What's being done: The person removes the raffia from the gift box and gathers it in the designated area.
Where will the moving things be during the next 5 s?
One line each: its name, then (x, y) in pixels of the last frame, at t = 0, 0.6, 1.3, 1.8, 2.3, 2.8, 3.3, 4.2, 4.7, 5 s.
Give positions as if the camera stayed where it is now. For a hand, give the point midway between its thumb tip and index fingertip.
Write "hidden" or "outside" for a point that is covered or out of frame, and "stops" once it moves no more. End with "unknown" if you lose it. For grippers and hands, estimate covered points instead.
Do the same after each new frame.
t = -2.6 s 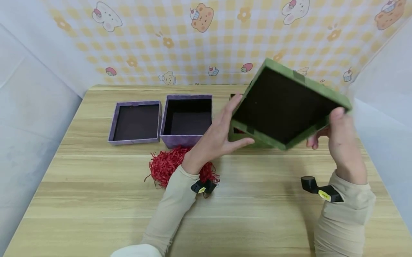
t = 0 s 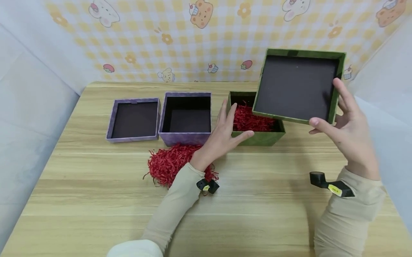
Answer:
green gift box lid with ribbon bow: (299, 86) (314, 95) (319, 108) (308, 120) (302, 124) (300, 125) (303, 123) stops
right hand: (324, 102) (339, 103) (343, 112) (330, 120) (322, 127) (319, 130) (330, 113) (274, 116) stops

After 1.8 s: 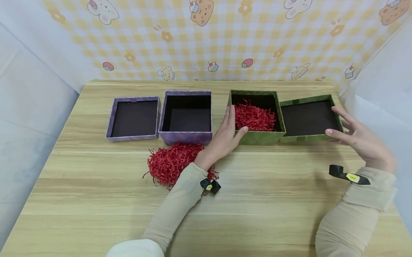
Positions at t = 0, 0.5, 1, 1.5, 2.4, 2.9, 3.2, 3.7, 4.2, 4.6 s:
green gift box lid with ribbon bow: (309, 119) (304, 124) (301, 125) (305, 122) stops
bunch of red raffia: (254, 119) (254, 119) (254, 119) (254, 119) (254, 119) (254, 119) (254, 119) (254, 119) (263, 121) (263, 121)
left hand: (238, 115) (238, 116) (238, 116) (238, 115) (238, 114) (252, 110) (262, 112) (263, 119) (265, 122) (264, 124)
right hand: (331, 120) (323, 127) (321, 130) (332, 113) (275, 116) stops

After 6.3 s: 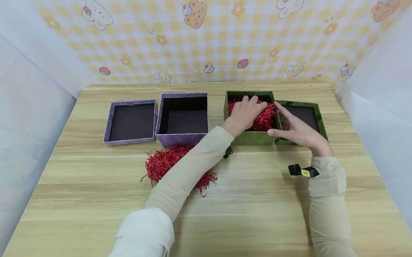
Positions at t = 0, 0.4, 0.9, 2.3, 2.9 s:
bunch of red raffia: (254, 116) (255, 114) (258, 115) (259, 174) (257, 173)
left hand: (259, 110) (263, 108) (267, 107) (268, 170) (263, 173)

